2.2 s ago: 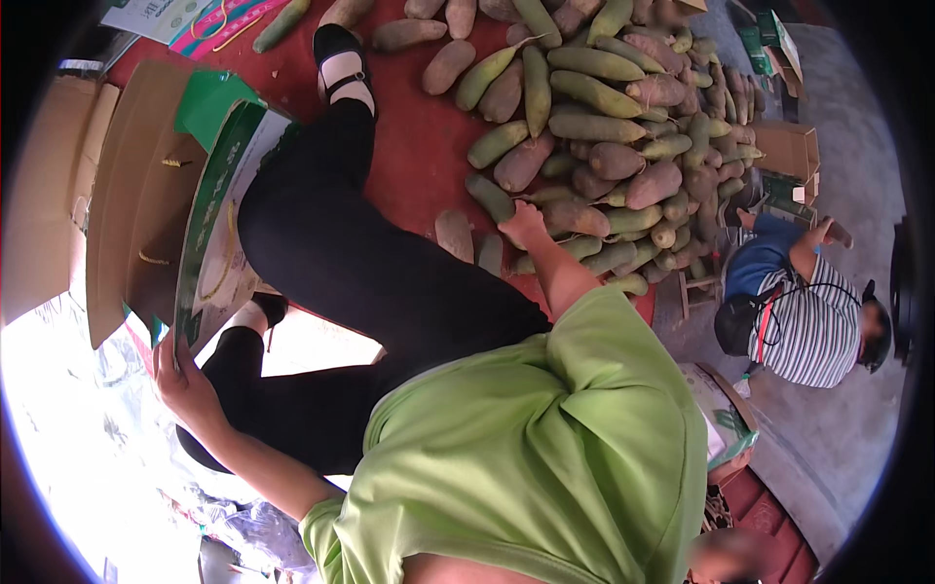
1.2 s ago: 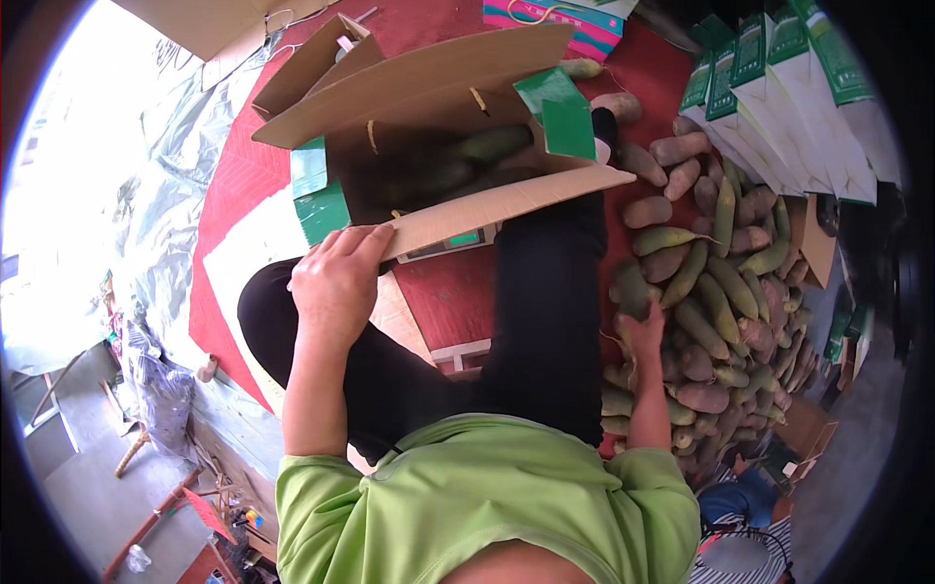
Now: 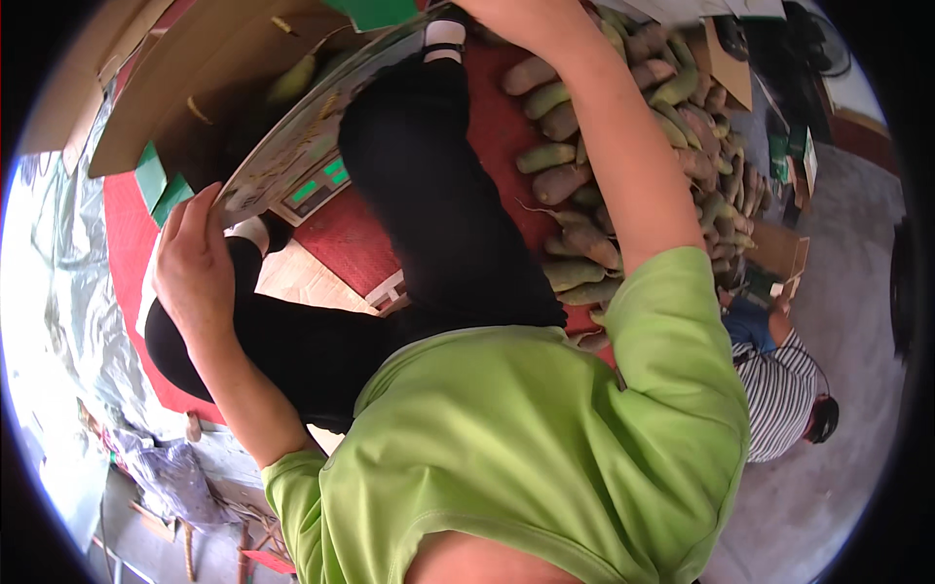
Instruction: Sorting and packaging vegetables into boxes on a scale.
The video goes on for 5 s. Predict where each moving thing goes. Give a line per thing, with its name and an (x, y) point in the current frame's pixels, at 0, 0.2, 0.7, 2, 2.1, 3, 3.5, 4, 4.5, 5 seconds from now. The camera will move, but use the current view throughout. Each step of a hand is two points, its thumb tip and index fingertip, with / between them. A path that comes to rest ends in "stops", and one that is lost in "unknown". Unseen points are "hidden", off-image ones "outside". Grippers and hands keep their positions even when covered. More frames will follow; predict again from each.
green and white cardboard gift box: (263, 109) (277, 91) (265, 84) (240, 96) (233, 95) (209, 123) (264, 99) (267, 79) (265, 103) (244, 113)
dark green radish: (519, 250) (519, 250) (519, 250) (559, 114) (578, 70) (293, 113) stops
reddish-brown radish: (589, 241) (589, 241) (589, 241) (589, 241) (589, 241) (589, 241) (589, 241) (589, 241) (577, 237) (569, 221)
left hand: (209, 208)/(214, 185) (208, 199)/(206, 181) (171, 206)/(174, 193) (247, 221)/(215, 209) (253, 223)/(219, 209) (234, 221)/(208, 206) (185, 210)/(184, 190) (164, 206)/(164, 187) (184, 211)/(181, 193) (206, 198)/(195, 196)
right hand: outside (537, 112)/(539, 95) (497, 241)/(501, 230) (574, 124)/(596, 96) (608, 87)/(638, 56) outside (505, 203)/(507, 195) (534, 231)/(534, 225) (586, 255)/(589, 227) (573, 247)/(586, 212)

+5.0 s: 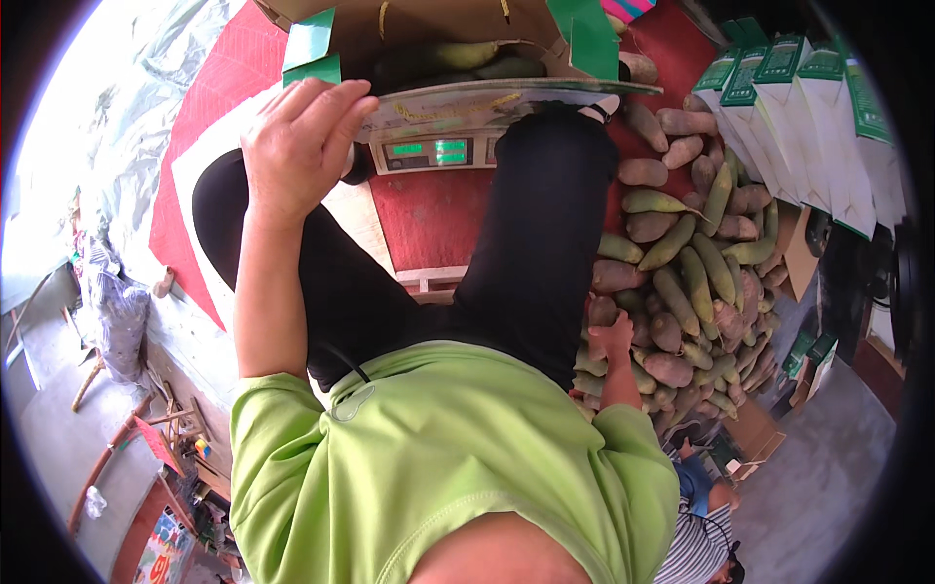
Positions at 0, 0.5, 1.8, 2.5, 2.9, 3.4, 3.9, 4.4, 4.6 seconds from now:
green and white cardboard gift box: (453, 58) (435, 37) (450, 67) (460, 57) (462, 53) (475, 59) (461, 40) (443, 41) (451, 42)
reddish-brown radish: (602, 312) (722, 126) hidden hidden hidden hidden (431, 73) stops
thick yellow-green radish: (697, 285) (697, 285) (697, 285) (697, 285) (697, 285) (697, 285) (716, 274) (747, 175) (802, 89)
left hand: (368, 100)/(359, 90) (388, 160)/(368, 130) (367, 97)/(371, 72) (333, 84)/(349, 63) (338, 81)/(351, 62) (333, 93)/(347, 72) (382, 117)/(381, 92) stops
right hand: (593, 335)/(620, 312) (711, 162)/(747, 105) (586, 262)/(587, 255) (548, 290)/(549, 284) (596, 279)/(598, 274) (622, 271)/(624, 271) (709, 254)/(699, 253) (854, 246)/(837, 260) unknown

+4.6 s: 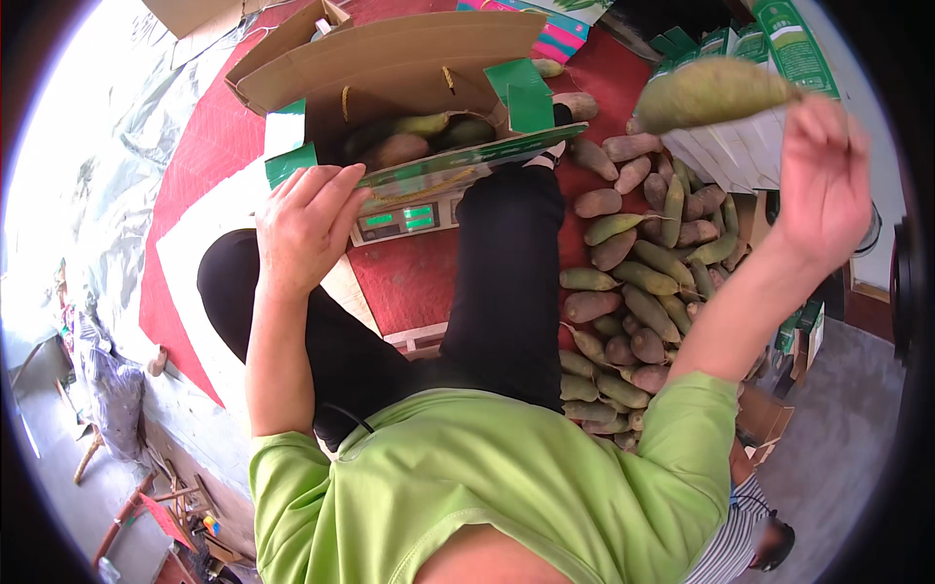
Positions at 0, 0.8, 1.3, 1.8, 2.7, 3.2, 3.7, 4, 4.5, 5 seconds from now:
green and white cardboard gift box: (409, 124) (414, 129) (417, 144) (425, 130) (437, 141) (427, 126) (409, 111) (408, 111) (409, 130) (424, 149)
thick yellow-green radish: (716, 93) (443, 130) stops
smooth green radish: (586, 279) (586, 279) (586, 279) (586, 279) (602, 282) (626, 252) (655, 214) (660, 89) (367, 112) (367, 112)
left hand: (363, 192)/(356, 172) (358, 182)/(357, 162) (325, 170)/(335, 149) (309, 160)/(319, 142) (313, 170)/(323, 151) (319, 176)/(324, 156) (354, 190)/(347, 176) (360, 188)/(351, 174) (348, 178)/(342, 162) (351, 169)/(348, 153)
right hand: (863, 147)/(862, 157) (514, 33)/(489, 46) (587, 263)/(582, 261) (525, 356)/(526, 357) (568, 284)/(565, 270) (579, 280)/(576, 270) (676, 229)/(692, 220) (731, 137)/(741, 107) (601, 149)/(606, 131) (534, 314)/(536, 308)

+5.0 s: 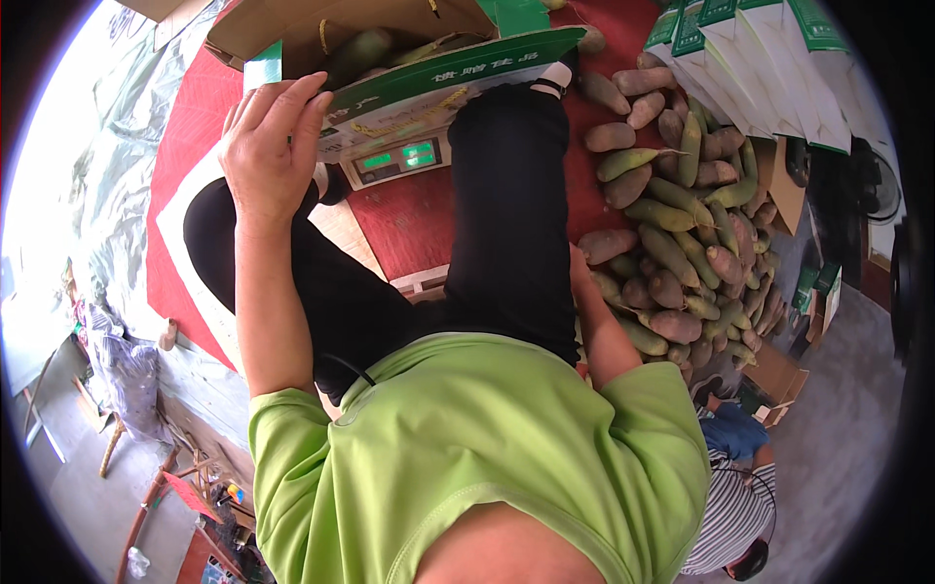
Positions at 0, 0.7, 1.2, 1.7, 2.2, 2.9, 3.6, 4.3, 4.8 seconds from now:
green and white cardboard gift box: (402, 66) (387, 42) (387, 48) (377, 51) (378, 36) (261, 85) (189, 382) (281, 442) (281, 442)
left hand: (323, 95)/(318, 80) (326, 101)/(320, 81) (353, 97)/(341, 79) (356, 100)/(346, 91) (368, 92)/(363, 88) (233, 167)/(230, 166) (212, 437)/(212, 438) (241, 408)/(234, 405) (335, 300)/(335, 296)
right hand: (546, 252)/(547, 246) (534, 253)/(535, 252) (537, 238)/(535, 232) (601, 99)/(598, 90) outside outside (183, 305)/(182, 292) (217, 321)/(223, 309) (577, 17)/(568, 16)

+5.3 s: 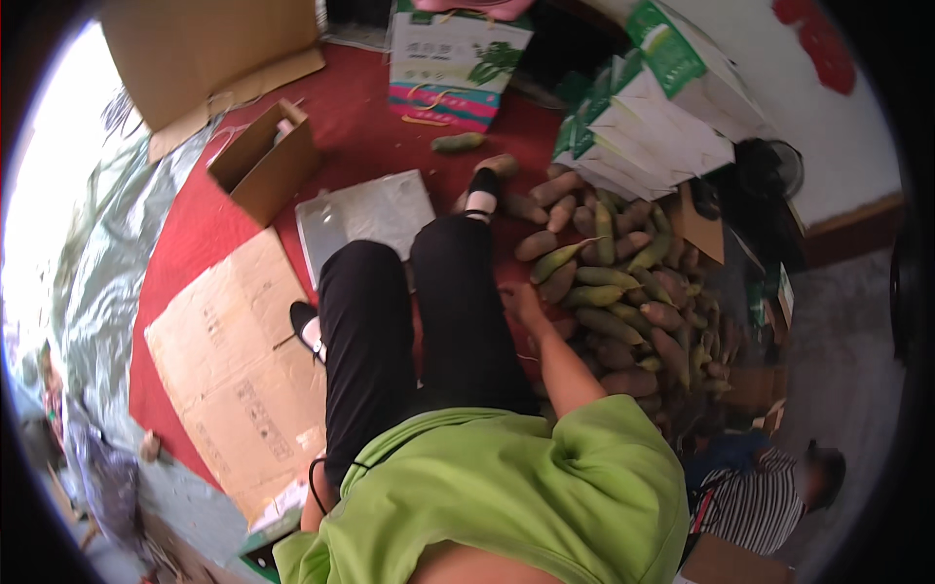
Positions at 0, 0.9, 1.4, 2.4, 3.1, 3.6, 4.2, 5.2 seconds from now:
green and white cardboard gift box: (694, 73) (694, 73) (691, 67) (685, 56) (553, 55) (389, 121) (347, 161) (352, 196)
left hand: (322, 455)/(314, 451) (237, 294)/(235, 284) (393, 220)/(403, 206) (389, 228)/(396, 212) (332, 201)/(325, 157) (233, 150)/(257, 105) (271, 188)/(265, 182) (313, 230)/(319, 226)
right hand: (498, 293)/(496, 290) (655, 116)/(648, 125) (704, 62)/(717, 112) (706, 101)/(697, 107) (659, 183)/(617, 152) (594, 169)/(541, 157) (476, 141)/(467, 155) (519, 186)/(512, 183)

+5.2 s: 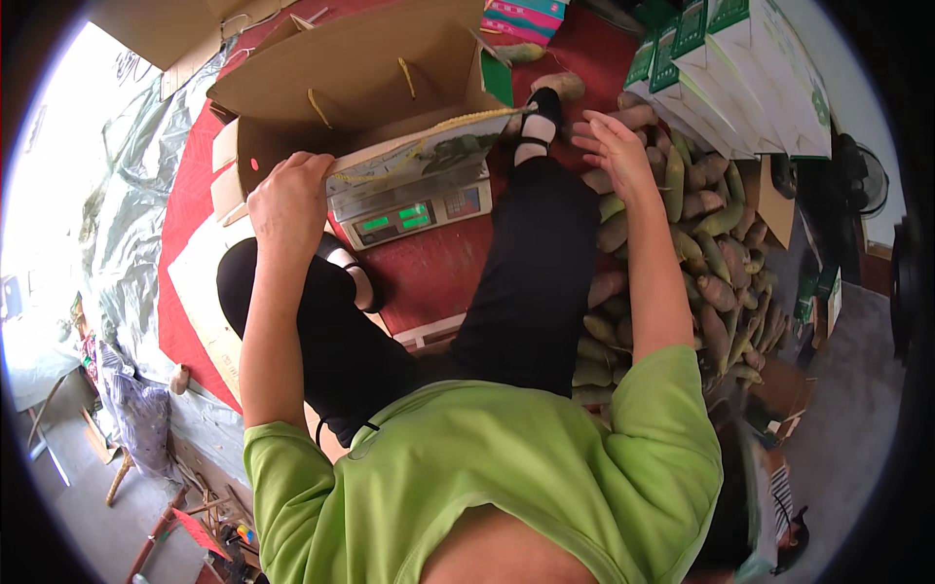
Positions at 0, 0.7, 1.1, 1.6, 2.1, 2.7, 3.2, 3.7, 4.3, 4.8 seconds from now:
green and white cardboard gift box: (373, 124) (388, 124) (394, 115) (396, 124) (385, 109) (376, 119) (370, 113) (397, 109) stops
long green radish with thin root: hidden (593, 268) (593, 268) (568, 255) (585, 235) outside (392, 126) hidden hidden hidden
left hand: (318, 173)/(328, 165) (307, 175)/(311, 157) (306, 171)/(310, 160) (317, 187)/(323, 171) (321, 184)/(330, 170) (322, 180)/(332, 168) (317, 186)/(329, 170) (317, 173)/(322, 163) (316, 177)/(324, 165) (327, 178)/(332, 168)
right hand: (593, 122)/(584, 116) (520, 300)/(521, 290) (549, 290)/(554, 283) (582, 275)/(584, 251) (599, 260)/(606, 236) (509, 51)/outside (441, 133)/(433, 115) (547, 111)/(549, 96) (657, 288)/(669, 271) (692, 278)/(688, 279)

